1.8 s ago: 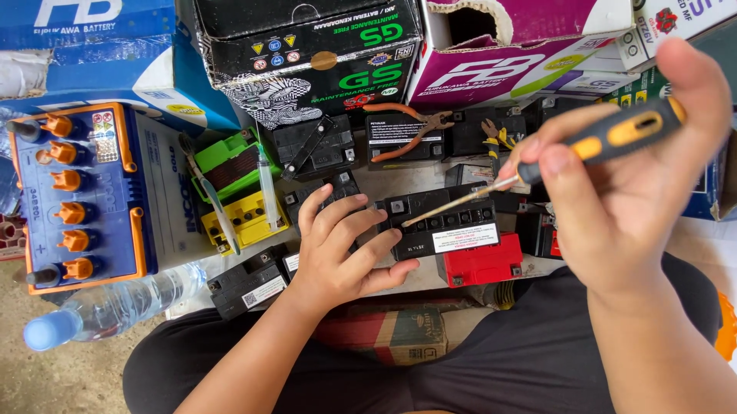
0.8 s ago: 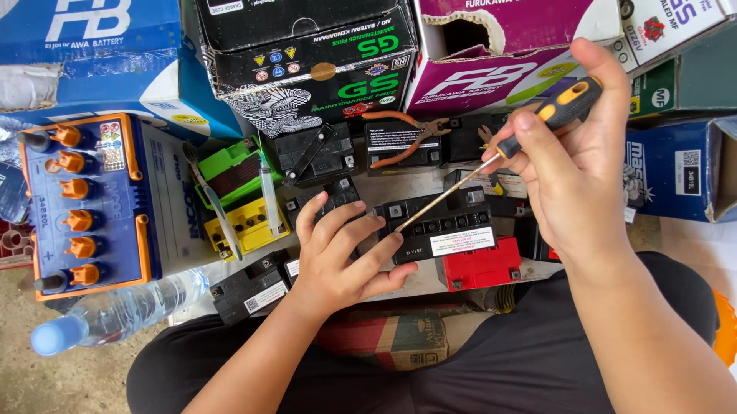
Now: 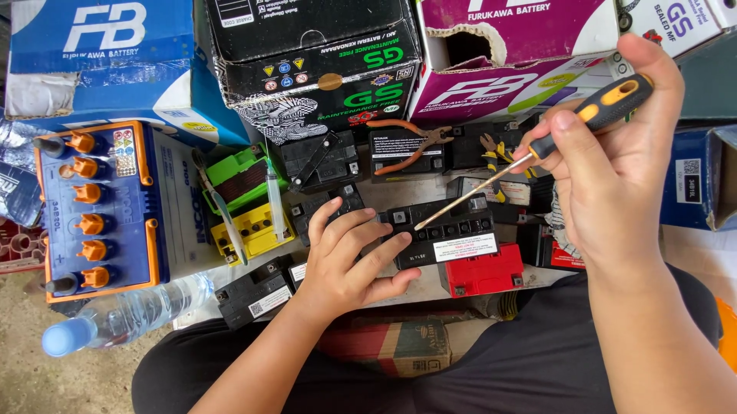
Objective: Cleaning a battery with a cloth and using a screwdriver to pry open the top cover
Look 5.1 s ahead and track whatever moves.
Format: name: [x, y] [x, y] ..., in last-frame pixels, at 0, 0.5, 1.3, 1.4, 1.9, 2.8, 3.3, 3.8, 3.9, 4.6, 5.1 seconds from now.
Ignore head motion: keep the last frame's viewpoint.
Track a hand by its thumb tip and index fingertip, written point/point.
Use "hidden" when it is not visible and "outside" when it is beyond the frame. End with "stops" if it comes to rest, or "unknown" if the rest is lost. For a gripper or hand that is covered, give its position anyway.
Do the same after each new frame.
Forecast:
black and orange screwdriver: [544, 146] [543, 147] [529, 154] [528, 154] [533, 154] [527, 160] [519, 157] [518, 159] [517, 159] [527, 159] [521, 162]
left hand: [419, 271]/[406, 240] [409, 275]/[405, 234] [355, 217]/[359, 205] [356, 209]/[360, 201] [361, 264]/[369, 239] [389, 293]/[371, 270] [389, 289]/[369, 273] [394, 287]/[371, 271] [394, 282]/[367, 276] [377, 285]/[378, 254] [388, 274]/[372, 270]
right hand: [558, 116]/[619, 50] [558, 117]/[615, 50] [544, 124]/[599, 61] [545, 122]/[596, 64] [551, 125]/[601, 67] [545, 129]/[594, 73] [536, 128]/[582, 73] [533, 130]/[578, 74] [534, 129]/[575, 74] [545, 128]/[596, 74] [538, 131]/[588, 78]

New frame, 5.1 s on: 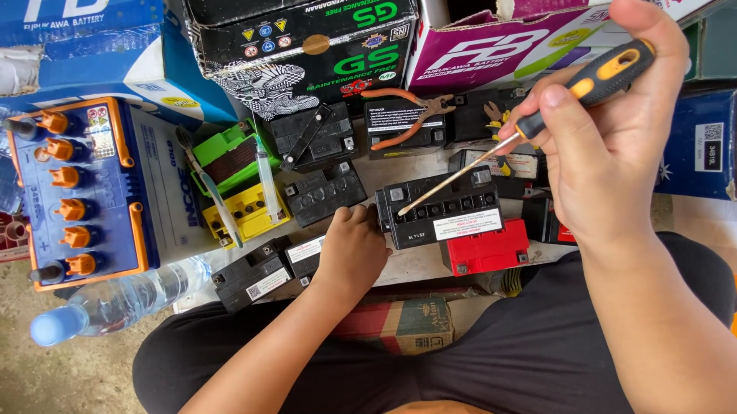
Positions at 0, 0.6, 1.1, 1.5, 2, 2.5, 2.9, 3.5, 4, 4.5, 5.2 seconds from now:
left hand: [389, 252]/[372, 248] [378, 245]/[382, 245] [373, 247]/[379, 247] [387, 248]/[378, 239] [393, 269]/[371, 253] [389, 268]/[372, 244] [386, 265]/[374, 232] [376, 250]/[370, 244] [377, 256]/[371, 247] [378, 253]/[372, 246] [359, 223]/[348, 199]
right hand: [551, 88]/[612, 21] [540, 89]/[597, 21] [547, 86]/[602, 15] [548, 88]/[606, 17] [555, 83]/[617, 13] [553, 83]/[617, 19] [551, 82]/[614, 25] [548, 83]/[612, 21] [551, 82]/[615, 11] stops

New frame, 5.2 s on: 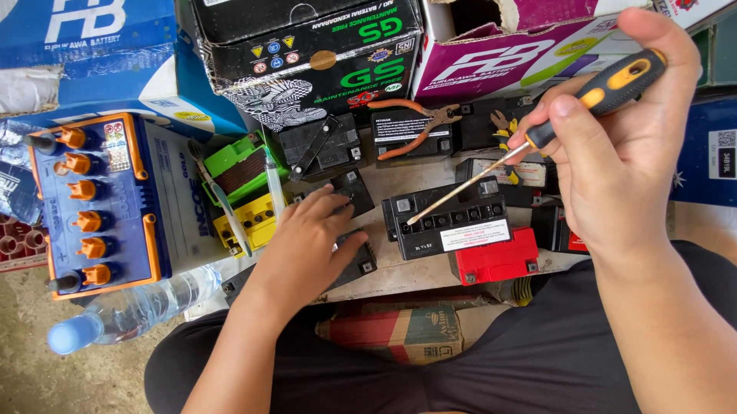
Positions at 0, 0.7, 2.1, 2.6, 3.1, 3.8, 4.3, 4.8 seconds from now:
black and orange screwdriver: [541, 135] [543, 134] [546, 134] [548, 134] [550, 133] [569, 127] [566, 140] [559, 166]
left hand: [364, 236]/[354, 212] [343, 224]/[348, 197] [321, 210]/[328, 200] [328, 213]/[332, 206] [321, 210]/[329, 202] [363, 203]/[362, 182] [421, 270]/[399, 206] [423, 265]/[419, 230]
right hand: [562, 100]/[619, 30] [565, 97]/[625, 27] [568, 96]/[630, 26] [568, 97]/[630, 29] [570, 96]/[634, 28] [589, 83]/[667, 19] [592, 100]/[674, 13] [600, 146]/[720, 55]

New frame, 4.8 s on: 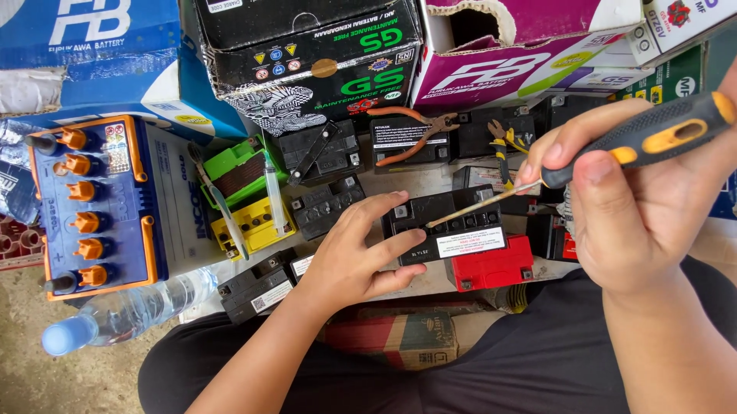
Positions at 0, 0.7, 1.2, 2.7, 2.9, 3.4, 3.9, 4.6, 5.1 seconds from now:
black and orange screwdriver: [557, 175] [545, 197] [556, 141] [551, 136] [551, 134] [547, 130] [537, 134] [529, 134] [536, 133]
left hand: [423, 269]/[420, 235] [422, 269]/[414, 225] [422, 269]/[419, 233] [424, 268]/[422, 232] [423, 273]/[422, 230] [415, 281]/[421, 229] [409, 244]/[410, 229] [369, 217]/[369, 219] [352, 213]/[360, 206]
right hand: [597, 156]/[711, 72] [575, 188]/[638, 139] [584, 102]/[690, 20] [574, 97]/[643, 32] [572, 91]/[636, 31] [567, 92]/[623, 38] [554, 98]/[604, 50] [553, 100]/[598, 57] [558, 98]/[610, 53]

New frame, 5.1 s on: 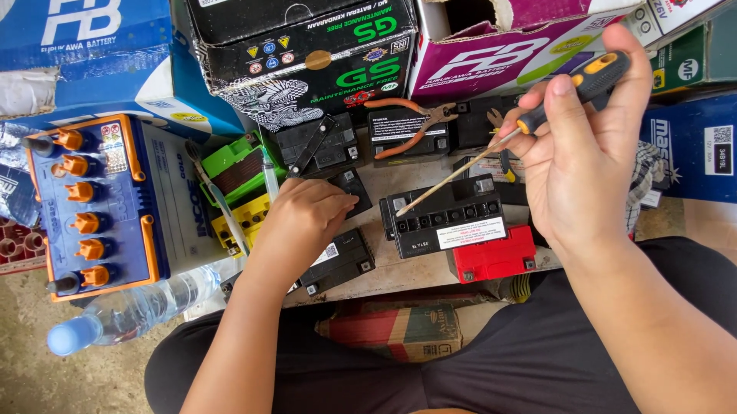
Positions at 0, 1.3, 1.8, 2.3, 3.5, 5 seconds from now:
black and orange screwdriver: [531, 121] [539, 120] [575, 116] [573, 137] [572, 110] [563, 111]
left hand: [348, 208]/[356, 201] [332, 202]/[339, 195] [418, 279]/[400, 201] [426, 264]/[424, 221] [428, 261]/[430, 222] [428, 260]/[429, 223]
right hand: [553, 84]/[606, 35] [561, 81]/[615, 30] [607, 67]/[699, 4] [603, 94]/[699, 9] [594, 61]/[658, 5] [580, 66]/[631, 19]

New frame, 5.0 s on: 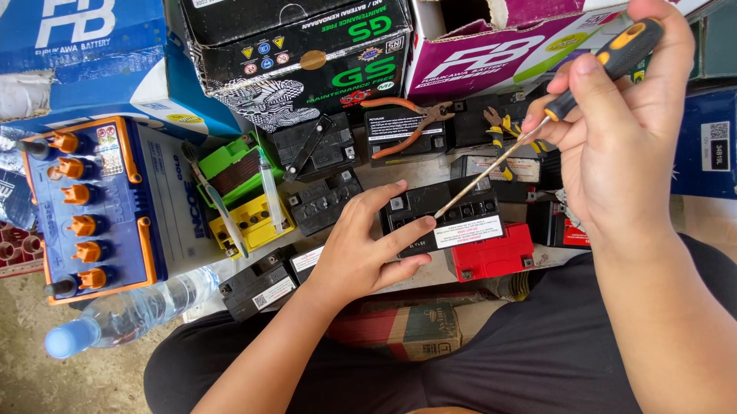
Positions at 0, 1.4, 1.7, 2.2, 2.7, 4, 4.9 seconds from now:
black and orange screwdriver: [560, 107] [555, 107] [555, 106] [535, 117] [520, 124] [536, 116] [595, 111]
left hand: [427, 257]/[428, 221] [428, 257]/[430, 221] [423, 265]/[425, 222] [410, 231]/[408, 223] [388, 221]/[386, 228] [303, 203]/[320, 183] [403, 270]/[386, 192]
right hand: [577, 62]/[626, 14] [569, 65]/[618, 15] [574, 64]/[615, 19] [554, 79]/[599, 34] [541, 86]/[580, 47] [559, 78]/[608, 32] [631, 62]/[683, 16]

